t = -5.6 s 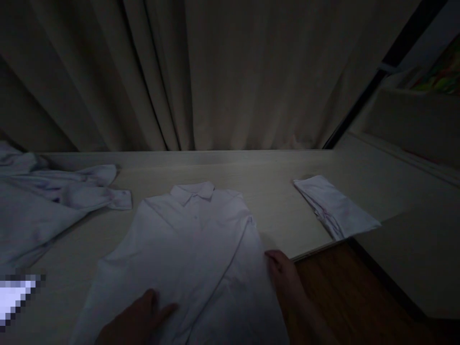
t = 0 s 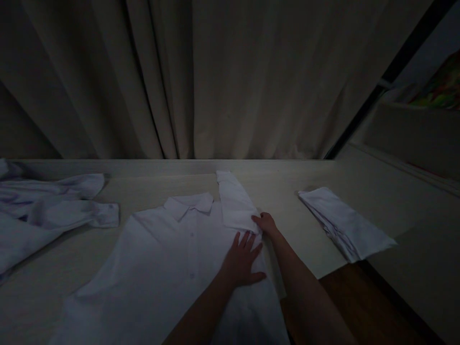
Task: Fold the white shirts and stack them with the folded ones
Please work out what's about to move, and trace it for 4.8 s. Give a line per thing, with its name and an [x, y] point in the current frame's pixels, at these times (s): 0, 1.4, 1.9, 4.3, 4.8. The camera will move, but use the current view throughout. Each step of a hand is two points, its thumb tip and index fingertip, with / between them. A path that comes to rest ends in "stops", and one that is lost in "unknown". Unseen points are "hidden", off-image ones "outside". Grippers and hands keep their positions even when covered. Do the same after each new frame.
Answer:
white collared button-up shirt: [187, 280] [188, 263] [184, 265] [183, 317] [183, 329]
right hand: [255, 215]/[258, 219] [266, 164]/[266, 163] [250, 133]/[247, 123] outside outside

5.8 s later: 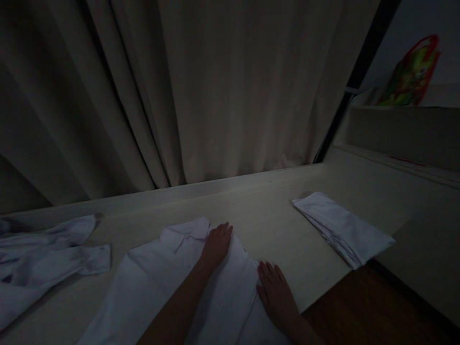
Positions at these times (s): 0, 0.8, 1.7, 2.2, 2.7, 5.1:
white collared button-up shirt: [180, 297] [197, 305] [193, 308] [195, 310] [196, 307] outside
left hand: [228, 238]/[231, 228] [229, 240]/[225, 234] [224, 220]/[219, 224] unknown
right hand: [261, 286]/[258, 267] [265, 294]/[262, 268] [256, 290]/[253, 265] [257, 289]/[253, 264] [257, 289]/[253, 265] [215, 324]/[210, 318]

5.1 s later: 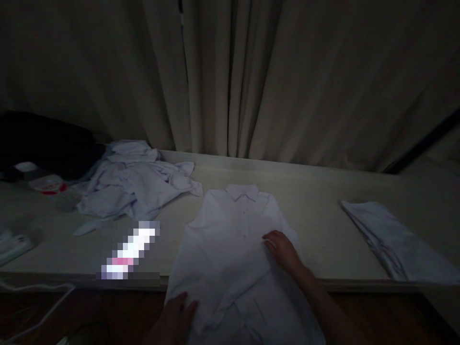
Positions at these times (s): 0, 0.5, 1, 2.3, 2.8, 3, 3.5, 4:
white collared button-up shirt: [241, 264] [237, 255] [237, 254] [240, 261] [239, 251] [239, 247] [238, 237] [239, 227]
left hand: [190, 303]/[186, 297] [195, 302]/[192, 306] [189, 292]/[190, 294] unknown
right hand: [267, 242]/[262, 239] [248, 233]/[247, 233] [245, 221]/[245, 222] [312, 306]/[311, 290] unknown

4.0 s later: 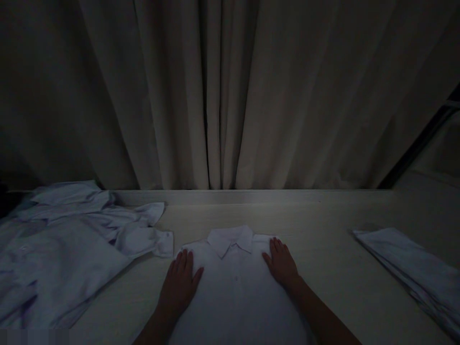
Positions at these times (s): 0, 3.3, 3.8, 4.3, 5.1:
white collared button-up shirt: [234, 307] hidden outside outside outside

